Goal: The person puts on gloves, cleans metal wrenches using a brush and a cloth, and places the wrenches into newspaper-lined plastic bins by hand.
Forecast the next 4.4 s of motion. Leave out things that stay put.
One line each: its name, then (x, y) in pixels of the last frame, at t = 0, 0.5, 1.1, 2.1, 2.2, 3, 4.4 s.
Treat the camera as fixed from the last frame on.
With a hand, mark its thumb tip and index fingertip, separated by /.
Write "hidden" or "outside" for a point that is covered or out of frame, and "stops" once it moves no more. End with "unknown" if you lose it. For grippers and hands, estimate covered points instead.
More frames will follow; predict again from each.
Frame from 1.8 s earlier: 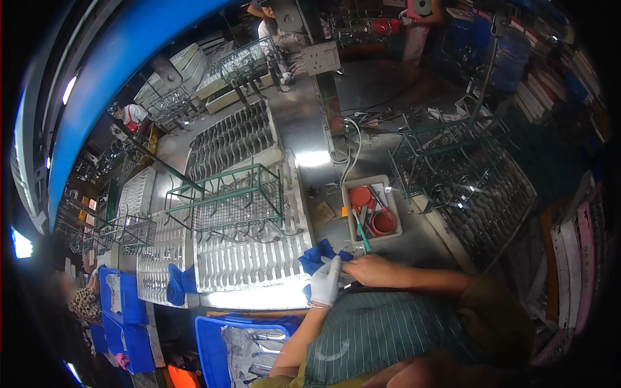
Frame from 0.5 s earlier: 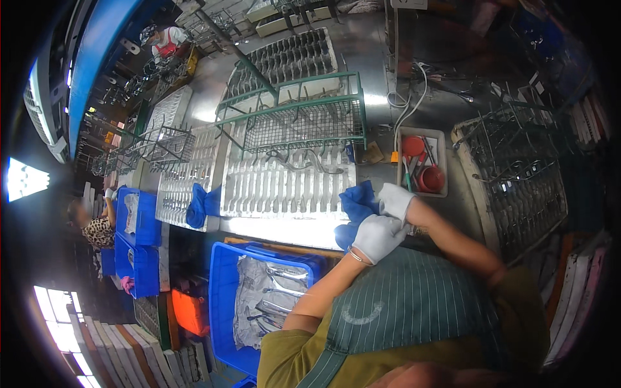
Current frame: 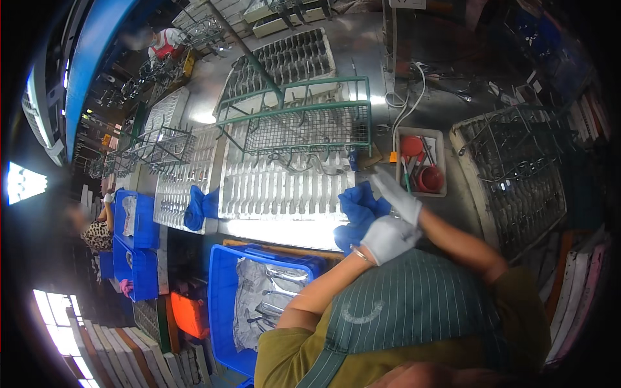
single chrome wrench: (352, 158) (365, 167) (380, 180) (391, 180) (391, 179) (405, 177) (437, 176)
curved chrome wrench: hidden (296, 166) (338, 177) (344, 179) (345, 179) (353, 176) (340, 177)
left hand: (418, 236)/(407, 238) (326, 181)/(313, 174) (345, 185)/(350, 184) (350, 195)/(349, 199) (350, 196)/(349, 200) (362, 198)/(359, 212) (358, 180)/(361, 180)
right hand: (377, 193)/(375, 169) (361, 183)/(359, 182) (388, 210)/(386, 223) (395, 208)/(394, 222) (396, 208)/(395, 222) (406, 203)/(404, 218) (426, 199)/(415, 213)

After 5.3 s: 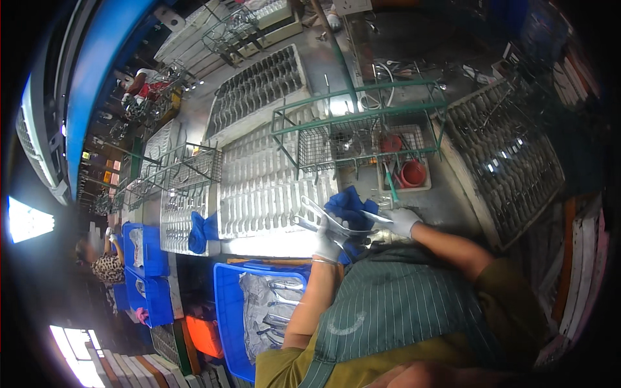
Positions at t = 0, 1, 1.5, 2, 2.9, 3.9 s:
curved chrome wrench: (318, 215) (305, 208) stops
bunch of chrome wrenches: hidden hidden hidden hidden (367, 215) (354, 219)
left hand: (318, 216)/(326, 214) (332, 155)/(326, 149) (333, 134)/(337, 133) (328, 171)/(339, 172) (386, 235)/(382, 226) (368, 229)/(368, 221)
right hand: (382, 223)/(382, 212) (380, 145)/(379, 140) (394, 165)/(392, 158) (383, 155)/(374, 164) (377, 214)/(366, 221) (380, 183)/(386, 171)

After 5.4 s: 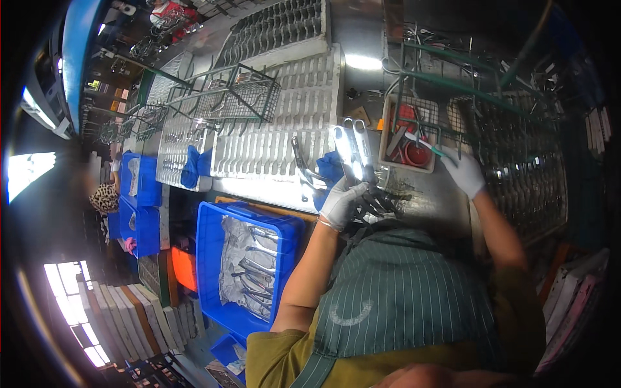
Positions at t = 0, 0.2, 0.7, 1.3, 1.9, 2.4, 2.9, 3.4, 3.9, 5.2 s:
bunch of chrome wrenches: (353, 155) (350, 149) (347, 156) (354, 168) (351, 171) (350, 174) (341, 177) (336, 179) (314, 187) (334, 183)
green and white toothbrush: (428, 146) (412, 143) (392, 147) (378, 157) (373, 153) (355, 165) (359, 173) (361, 165) (367, 152) hidden
left hand: (364, 184)/(365, 175) (359, 170)/(368, 164) (352, 180)/(357, 171) (354, 201)/(355, 193) (353, 202)/(356, 197) (351, 202)/(355, 199) (344, 203)/(346, 199) (339, 203)/(342, 200) (324, 205)/(328, 205) (345, 206)/(344, 203)
right hand: (444, 160)/(441, 153) (436, 161)/(430, 147) (418, 161)/(411, 147) (407, 172)/(395, 160) (401, 169)/(390, 156) (386, 180)/(373, 171) (391, 174)/(379, 163) (390, 178)/(378, 166) (383, 166)/(378, 153) (335, 176)/(336, 169)

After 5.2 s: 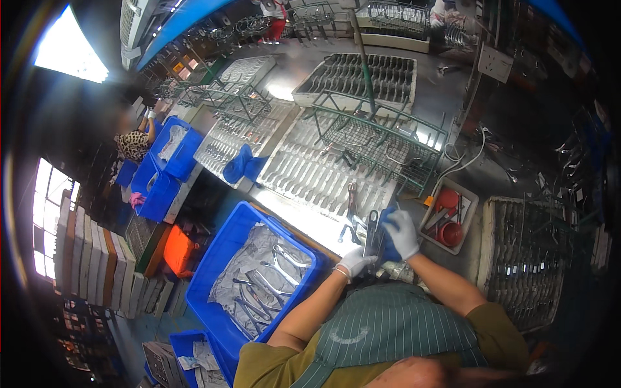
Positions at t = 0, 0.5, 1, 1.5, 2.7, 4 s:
bunch of chrome wrenches: (375, 237) (373, 229) (371, 233) (346, 216) (312, 289) (210, 332)
blue cloth: (390, 231) (387, 224) (387, 233) (382, 245) (396, 236) (396, 236)
left hand: (377, 260)/(375, 257) (376, 254)/(375, 251) (373, 254)/(373, 254) (357, 240)/(361, 234) (331, 310)/(339, 306) (214, 332)/(221, 336)
right hand: (382, 231)/(384, 225) (369, 249)/(372, 238) (377, 236)/(381, 227) (386, 240)/(388, 228) (324, 299)/(324, 304) (285, 242)/(291, 223)

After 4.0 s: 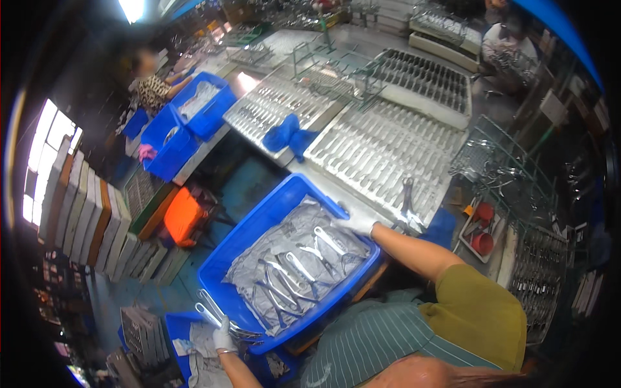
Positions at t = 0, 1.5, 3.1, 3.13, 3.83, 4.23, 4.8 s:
bunch of chrome wrenches: (219, 316) (243, 335) (218, 179) (208, 183) outside outside (253, 357)
blue bin with wrenches: (289, 262) (298, 267) (305, 223) stops
blue bin with newspaper: (199, 349) (199, 349) (199, 349) (199, 349) (199, 349) (223, 356) (217, 301)
left hand: (225, 317)/(231, 321) (248, 335)/(251, 333) (226, 194)/(231, 199) (217, 197)/(225, 201) outside outside (262, 362)/(268, 361)
right hand: (332, 225)/(337, 206) (333, 201)/(330, 196) (378, 256)/(386, 250) (378, 254)/(385, 249) (250, 335)/(257, 332) (230, 345)/(245, 330) (215, 256)/(217, 246)

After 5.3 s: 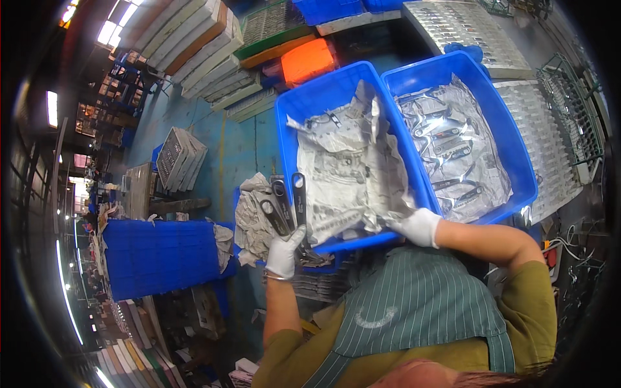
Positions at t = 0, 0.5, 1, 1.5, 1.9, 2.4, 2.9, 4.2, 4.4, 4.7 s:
bunch of chrome wrenches: (287, 210) (274, 229) (273, 224) (303, 188) (176, 260) (290, 248) (249, 276) (206, 264) (334, 169) (382, 213)
crumpled newspaper sheet: (344, 189) (341, 205) (354, 169) (364, 198) (225, 220) (275, 220) (267, 222) hidden hidden hidden
stained newspaper sheet: (340, 131) (340, 131) (340, 131) (340, 131) (355, 189) (357, 189) (348, 181) (263, 224) stops
left hand: (303, 231)/(310, 232) (293, 245)/(300, 244) (286, 235)/(295, 229) (314, 213)/(316, 200) (195, 262)/(197, 250) (301, 261)/(301, 253) (263, 282)/(267, 280) (227, 276)/(233, 273) (328, 197)/(321, 183) (376, 224)/(381, 211)
right hand: (405, 236)/(399, 228) (366, 242)/(345, 210) (374, 186)/(366, 175) (353, 232)/(347, 211) (361, 186)/(381, 155) (370, 192)/(374, 166) (366, 171)/(366, 162) (320, 307)/(317, 303) (384, 255)/(375, 242) (453, 274)/(451, 262)

